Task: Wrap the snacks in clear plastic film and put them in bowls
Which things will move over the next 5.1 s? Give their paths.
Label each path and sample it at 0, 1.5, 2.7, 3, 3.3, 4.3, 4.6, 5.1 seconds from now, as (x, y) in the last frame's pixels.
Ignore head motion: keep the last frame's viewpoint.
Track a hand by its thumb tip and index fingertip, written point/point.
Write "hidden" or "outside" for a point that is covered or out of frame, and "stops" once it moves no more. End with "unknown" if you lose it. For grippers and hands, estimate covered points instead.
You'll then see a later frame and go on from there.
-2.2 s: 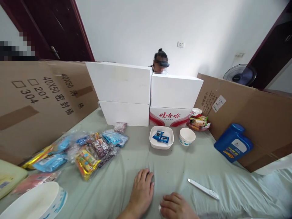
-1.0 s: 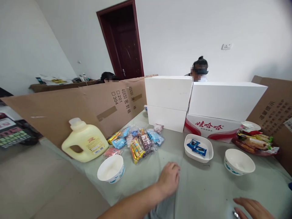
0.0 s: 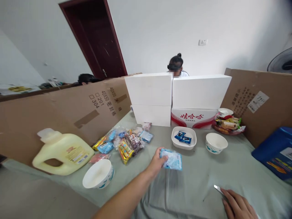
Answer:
blue snack packets (first bunch): (172, 160) (176, 171) (181, 170) (180, 170) (180, 170) (176, 166) (183, 147) (179, 138)
clear plastic film (first sheet): (171, 159) (174, 169) (178, 166) (178, 167) (180, 169) (176, 180) (184, 181) (184, 181)
left hand: (166, 153)/(164, 148) (157, 160)/(157, 161) (168, 170)/(172, 169) (171, 187)/(176, 185) (169, 163)/(171, 162) (171, 177)/(172, 165) (171, 177)/(172, 168) (171, 177)/(173, 168)
right hand: (223, 202)/(220, 189) (195, 168)/(194, 164) (193, 185)/(188, 170) (193, 205)/(187, 201) (190, 179)/(189, 169) (183, 173)/(177, 161) (184, 150)/(180, 143) (184, 144)/(178, 138)

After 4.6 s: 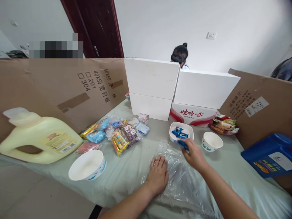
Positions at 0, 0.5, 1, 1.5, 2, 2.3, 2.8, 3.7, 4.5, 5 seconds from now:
blue snack packets (first bunch): (183, 144) (178, 134) (182, 136) stops
clear plastic film (first sheet): (179, 176) (179, 176) (169, 172) (171, 184) (176, 181) (180, 184) (174, 188) (172, 182) (170, 167) (167, 166)
left hand: (167, 172)/(168, 163) (167, 172)/(169, 163) (157, 172)/(159, 166) (146, 188)/(148, 193) (160, 162)/(163, 163) (157, 167)/(160, 168) (156, 172)/(158, 174) (157, 173)/(159, 176) (154, 158)/(154, 153) (147, 159)/(147, 151)
right hand: (183, 147)/(179, 140) (182, 141)/(176, 134) (181, 191)/(180, 172) (198, 201)/(195, 204) (182, 171)/(183, 165) (198, 161)/(196, 158) (193, 173)/(191, 168) (179, 180)/(178, 165) (189, 171)/(188, 163) (187, 164)/(187, 158)

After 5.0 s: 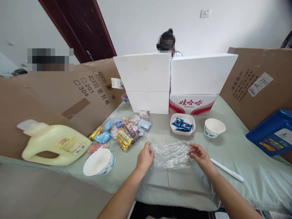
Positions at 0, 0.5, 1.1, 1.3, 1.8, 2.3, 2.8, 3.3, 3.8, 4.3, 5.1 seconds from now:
clear plastic film (first sheet): (171, 156) (177, 165) (178, 168) (179, 168) (176, 168) (175, 166) (178, 164) (177, 163) (177, 162) (190, 176) (182, 166)
left hand: (152, 152)/(151, 144) (155, 157)/(155, 149) (172, 174)/(177, 168) (170, 174)/(178, 166) (171, 175)/(178, 161) (159, 181)/(160, 171) (151, 169)/(154, 172) (157, 152)/(158, 152) (175, 171)/(173, 155) (180, 167)/(184, 156) (178, 175)/(185, 174)
right hand: (190, 152)/(189, 146) (197, 164)/(197, 160) (195, 161)/(194, 157) (197, 157)/(195, 153) (177, 177)/(177, 161) (182, 192)/(180, 168) (202, 184)/(198, 183) (198, 163)/(197, 164) (179, 181)/(182, 159) (217, 201)/(207, 194) (183, 155)/(182, 156)

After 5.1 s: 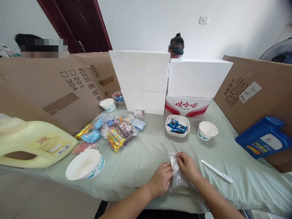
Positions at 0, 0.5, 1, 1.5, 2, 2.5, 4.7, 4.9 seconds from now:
clear plastic film (first sheet): (176, 168) (174, 167) (175, 166) (175, 169) (177, 170) (172, 160) hidden hidden
left hand: (171, 177)/(178, 177) (174, 172)/(177, 171) (172, 172)/(175, 166) (170, 155)/(173, 151) (175, 165)/(177, 165) (167, 161)/(173, 148) (164, 154)/(166, 154) (164, 156)/(167, 155)
right hand: (177, 157)/(176, 158) (176, 157)/(173, 156) (176, 170)/(175, 161) (177, 191)/(173, 184) (181, 186)/(176, 186) (174, 154)/(172, 155) unknown

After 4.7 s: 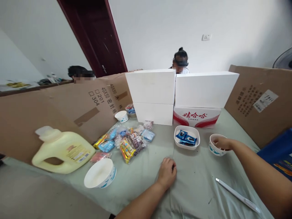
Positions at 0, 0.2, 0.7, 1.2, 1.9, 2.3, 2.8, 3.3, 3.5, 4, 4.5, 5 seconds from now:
blue snack packets (second bunch): (148, 135) (148, 135) (150, 135) (177, 170) (178, 175) (182, 176) (181, 177) (182, 178) (184, 178) (177, 175) (183, 171) (188, 132)
clear plastic film (second sheet): (148, 135) (148, 135) (150, 135) (177, 170) (179, 175) (177, 175) (181, 178) (183, 190) (182, 194) (176, 188) (182, 190) (186, 181)
left hand: (173, 167)/(176, 167) (174, 169)/(177, 169) (155, 134)/(153, 130) (182, 181)/(181, 166) (176, 181)/(174, 169) (161, 168)/(159, 168) (169, 180)/(174, 180) (174, 199)/(179, 196) (173, 187)/(178, 175) (165, 153)/(166, 152) (177, 187)/(173, 167) (176, 187)/(174, 168)

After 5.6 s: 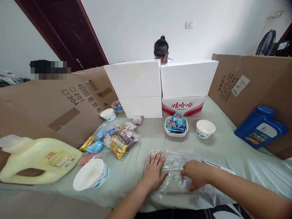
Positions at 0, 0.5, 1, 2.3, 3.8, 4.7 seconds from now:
clear plastic film (second sheet): (174, 172) (173, 170) (171, 166) (174, 170) (175, 166) (175, 171)
left hand: (166, 173)/(165, 157) (169, 172)/(169, 151) (160, 159)/(160, 154) (150, 174)/(151, 176) (175, 178)/(172, 155) (151, 182)/(154, 184)
right hand: (190, 194)/(182, 179) (173, 170)/(171, 166) (175, 155)/(177, 148) (202, 177)/(198, 174) (178, 168)/(179, 154) (202, 186)/(197, 185)

